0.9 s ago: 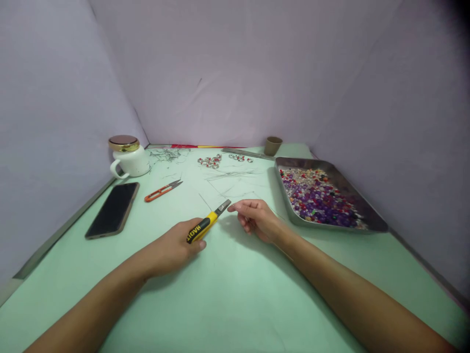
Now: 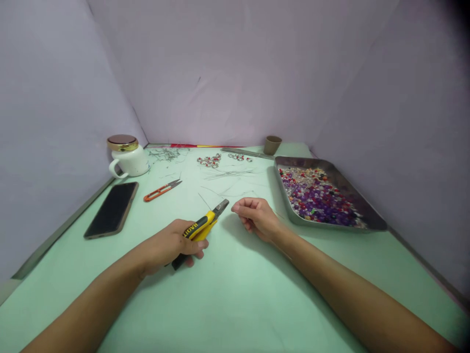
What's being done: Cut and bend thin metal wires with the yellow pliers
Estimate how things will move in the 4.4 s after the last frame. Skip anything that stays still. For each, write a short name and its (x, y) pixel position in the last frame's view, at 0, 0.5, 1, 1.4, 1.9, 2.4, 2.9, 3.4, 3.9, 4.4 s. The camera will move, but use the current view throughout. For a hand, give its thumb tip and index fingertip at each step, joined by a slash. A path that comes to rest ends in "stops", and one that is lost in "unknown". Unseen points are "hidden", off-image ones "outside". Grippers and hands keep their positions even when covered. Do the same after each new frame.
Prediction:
left hand: (207, 243)/(207, 245) (209, 240)/(208, 241) (208, 242)/(209, 243) (205, 244)/(207, 246) (207, 244)/(207, 246) (206, 243)/(207, 245) (206, 247)/(206, 248) (206, 242)/(207, 239) (202, 236)/(198, 234) (201, 237)/(203, 233)
right hand: (233, 208)/(236, 212) (232, 208)/(235, 212) (232, 209)/(235, 212) (233, 208)/(235, 212) (233, 209)/(235, 212) (232, 209)/(235, 212) (233, 209)/(235, 212) (233, 209)/(236, 213) (251, 186)/(235, 202) (237, 205)/(235, 209)

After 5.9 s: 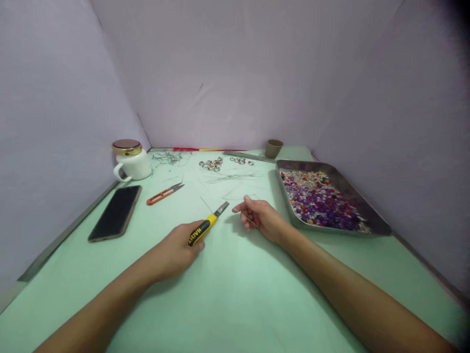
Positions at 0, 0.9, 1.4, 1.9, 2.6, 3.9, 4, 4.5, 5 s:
yellow and black pliers: (208, 225) (208, 227) (209, 226) (208, 223) (207, 225) (206, 236) (206, 225) (206, 233) (208, 224)
left hand: (205, 243)/(207, 242) (204, 243)/(212, 237) (204, 246)/(212, 244) (192, 243)/(207, 222) (204, 248)/(210, 247) (202, 258)/(208, 259) (199, 247)/(208, 246) (205, 255)/(209, 257) (183, 244)/(204, 214)
right hand: (244, 197)/(235, 211) (235, 211)/(234, 217) (236, 209)/(235, 214) (234, 208)/(241, 214) (237, 208)/(243, 214) (237, 213)/(243, 220) (235, 212)/(240, 219) (235, 212)/(241, 220) (230, 213)/(238, 220)

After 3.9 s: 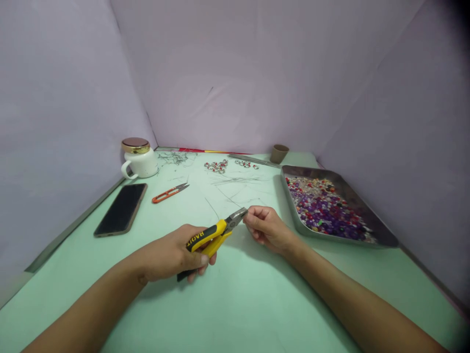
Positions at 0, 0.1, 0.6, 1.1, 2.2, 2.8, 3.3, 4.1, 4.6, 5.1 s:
yellow and black pliers: (213, 237) (213, 226) (212, 234) (214, 225) (212, 236) (212, 224) (208, 218) (216, 247) (198, 216) (220, 241)
thin metal wire: (245, 217) (243, 216) (242, 216) (238, 217) (242, 217) (239, 215) (242, 215) (247, 208) (248, 207) (247, 223)
left hand: (209, 259)/(214, 260) (205, 248)/(214, 247) (211, 256)/(215, 258) (188, 244)/(209, 215) (210, 259)/(213, 259) (195, 245)/(212, 224) (203, 236)/(210, 232) (210, 264)/(225, 252) (191, 243)/(206, 225) (208, 271)/(222, 261)
right hand: (244, 216)/(249, 223) (241, 215)/(246, 221) (242, 214)/(247, 223) (236, 216)/(243, 223) (241, 216)/(246, 224) (239, 213)/(244, 222) (241, 214)/(247, 226) (249, 202)/(247, 210) (249, 206)/(248, 210) (249, 221)/(247, 226)

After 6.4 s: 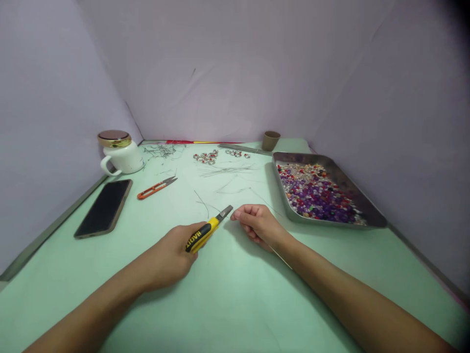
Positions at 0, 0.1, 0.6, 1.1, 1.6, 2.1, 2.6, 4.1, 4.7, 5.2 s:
yellow and black pliers: (208, 229) (208, 228) (184, 211) (208, 229) (204, 226) (195, 223) hidden (194, 222) (196, 221) (195, 219)
left hand: (192, 257)/(213, 247) (190, 256)/(215, 239) (175, 242)/(188, 224) (188, 265)/(206, 254) (195, 252)/(202, 249) (190, 247)/(193, 244) unknown

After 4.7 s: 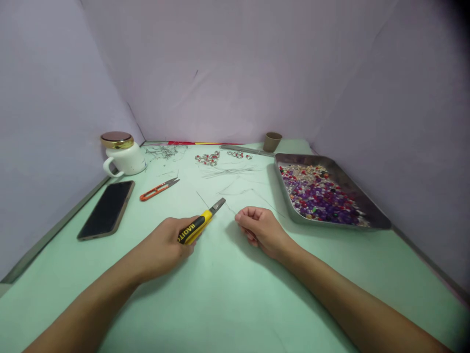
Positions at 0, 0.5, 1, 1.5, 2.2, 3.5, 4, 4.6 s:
yellow and black pliers: (201, 223) (200, 221) (196, 220) (194, 224) (199, 219) (190, 216) (193, 218) (196, 224)
left hand: (193, 248)/(196, 246) (192, 246)/(199, 242) (190, 240)/(195, 233) (186, 252)/(194, 244) (188, 245)/(196, 242) (193, 237)/(196, 232) (195, 240)/(195, 235) (199, 243)/(196, 240)
right hand: (236, 216)/(242, 224) (234, 220)/(240, 226) (235, 224)/(244, 228) (234, 222)/(243, 227) (234, 224)/(241, 229) (242, 218)/(243, 220) (249, 216)/(249, 220) (246, 215)/(247, 221)

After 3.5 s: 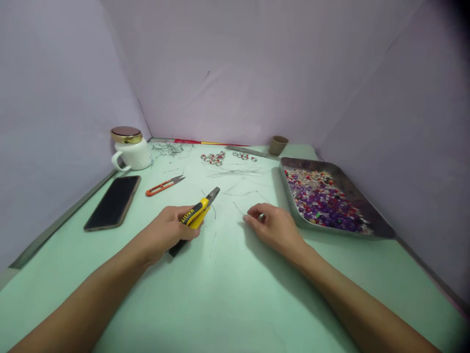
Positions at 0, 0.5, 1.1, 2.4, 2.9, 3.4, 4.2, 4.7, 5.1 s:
yellow and black pliers: (198, 213) (200, 215) (203, 221) (193, 219) (206, 230) (181, 205) (175, 197) (195, 209) (197, 214)
left hand: (199, 233)/(202, 229) (202, 236)/(202, 232) (206, 240)/(203, 237) (189, 241)/(195, 237) (199, 251)/(205, 248) (186, 222)/(181, 220) (185, 211)/(184, 206) (199, 227)/(201, 221) (189, 237)/(198, 225)
right hand: (247, 218)/(248, 220) (254, 217)/(253, 221) (252, 215)/(252, 222) (258, 200)/(253, 211) (241, 220)/(241, 230) (239, 214)/(241, 225) (244, 216)/(250, 221) (248, 230)/(248, 234) (250, 214)/(256, 220)

